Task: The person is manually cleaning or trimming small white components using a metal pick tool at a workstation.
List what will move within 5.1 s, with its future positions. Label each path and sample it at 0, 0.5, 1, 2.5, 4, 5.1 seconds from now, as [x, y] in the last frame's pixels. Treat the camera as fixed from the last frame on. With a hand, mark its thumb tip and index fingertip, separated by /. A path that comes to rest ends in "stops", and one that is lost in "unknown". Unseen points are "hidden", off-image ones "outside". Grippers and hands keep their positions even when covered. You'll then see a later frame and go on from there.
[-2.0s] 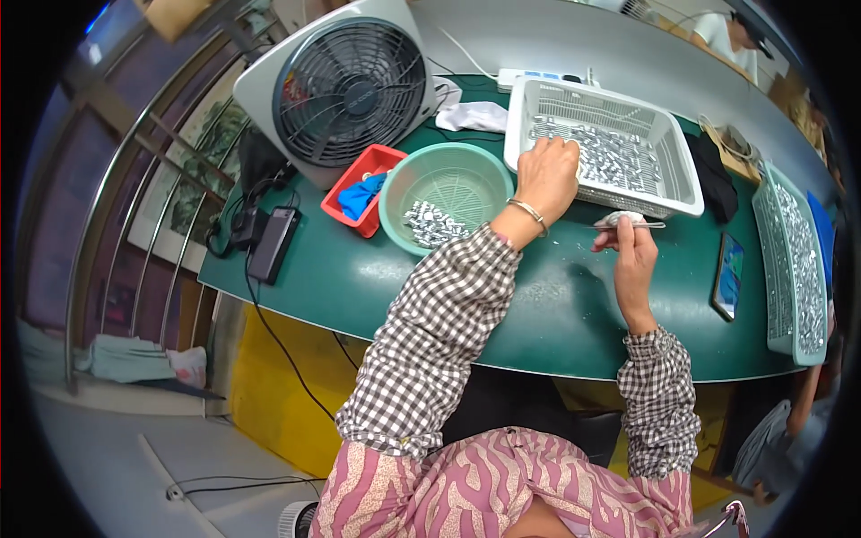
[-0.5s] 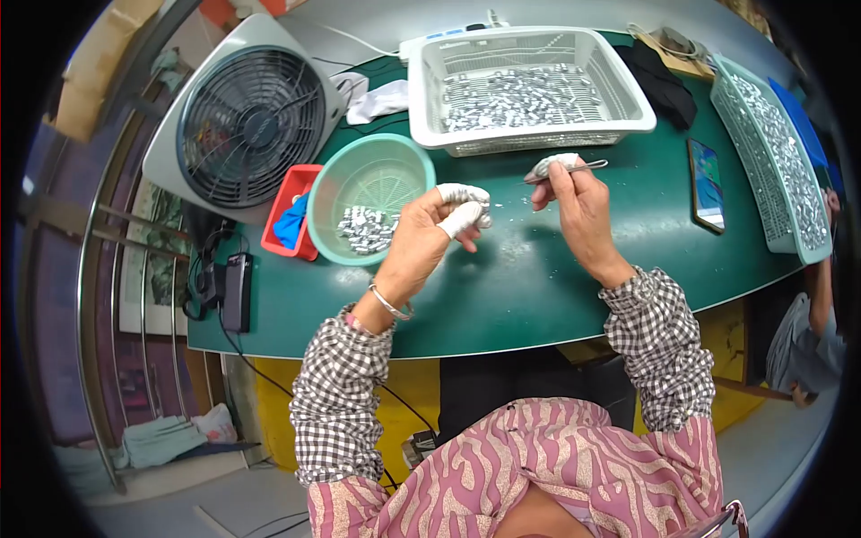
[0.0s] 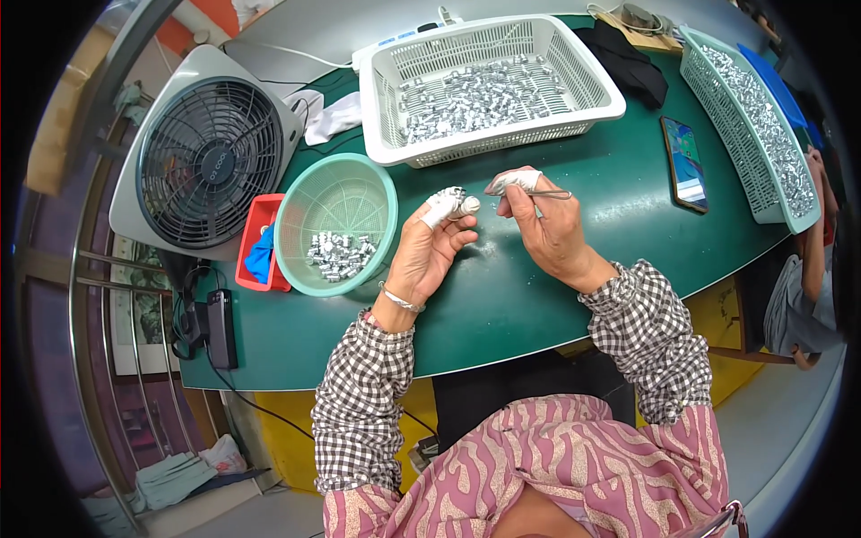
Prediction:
thin metal pick tool: [533, 194] [518, 197] [503, 209] [479, 248] stops
right hand: [511, 186]/[500, 189] [502, 194]/[493, 193] [491, 206]/[487, 198] [482, 244]/[489, 243] [466, 238]/[483, 241] [466, 240]/[485, 241]

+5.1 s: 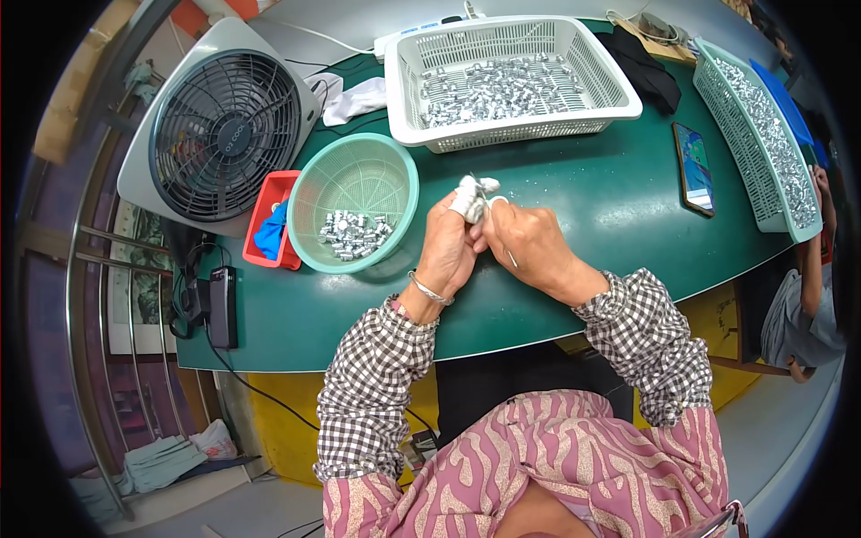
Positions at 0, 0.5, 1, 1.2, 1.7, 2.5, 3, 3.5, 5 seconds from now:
thin metal pick tool: [498, 230] [493, 233] [509, 217] [523, 201] [524, 202] [523, 184] [522, 183] [557, 151] [550, 162]
small silvery-white component: [480, 190] [475, 190] [469, 184] [463, 182] [458, 187] [479, 191] [482, 193] [480, 201] hidden
left hand: [463, 183]/[490, 187] [462, 184]/[487, 189] [453, 180]/[475, 179] [452, 184]/[471, 177] [446, 186]/[464, 186] [463, 190]/[478, 193] [469, 191]/[482, 194] [480, 209]/[474, 205] [413, 130]/[427, 117]
right hand: [483, 226]/[501, 227] [485, 227]/[500, 230] [502, 209]/[509, 214] [512, 191]/[502, 177] [502, 202]/[492, 201] [503, 191]/[496, 191] [507, 186]/[502, 192] [540, 148]/[522, 167] [528, 163]/[518, 178]

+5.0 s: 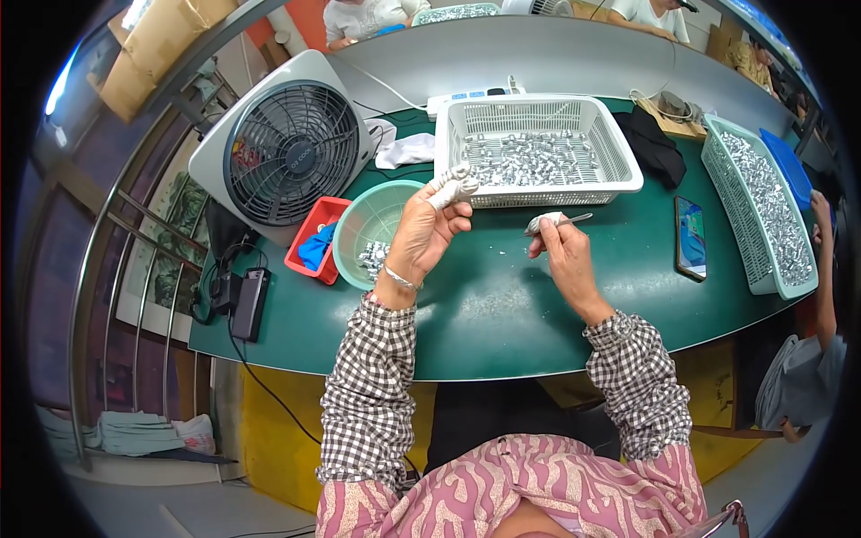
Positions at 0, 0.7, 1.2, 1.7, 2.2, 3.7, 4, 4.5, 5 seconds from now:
thin metal pick tool: [560, 223] [536, 258] [538, 258] [543, 259] [547, 251] [536, 264] [522, 280] [551, 250] [547, 253]
left hand: [454, 184]/[466, 175] [465, 204]/[509, 210] [476, 214]/[511, 225] [487, 226]/[515, 232] [497, 232]/[515, 218] [488, 225]/[504, 205] [495, 225]/[501, 206] [484, 228]/[495, 203] [490, 229]/[513, 209]
right hand: [542, 223]/[532, 235] [507, 253]/[512, 248] [505, 260]/[508, 259] [507, 260]/[512, 264] [509, 254]/[507, 258] [514, 251]/[528, 259] [504, 263]/[512, 264] [517, 239]/[517, 241] [505, 251]/[501, 248]

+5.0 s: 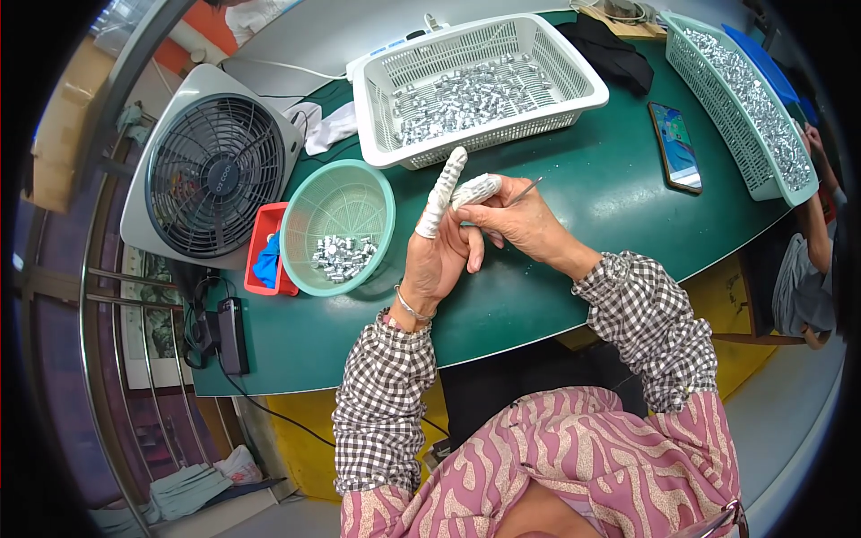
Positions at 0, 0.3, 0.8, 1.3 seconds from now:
left hand: [436, 192]/[460, 160] [409, 185]/[446, 159] [424, 197]/[445, 177] [360, 232]/[361, 219]
right hand: [462, 211]/[458, 208] [459, 216]/[458, 210] [465, 201]/[458, 190] [474, 196]/[466, 195]

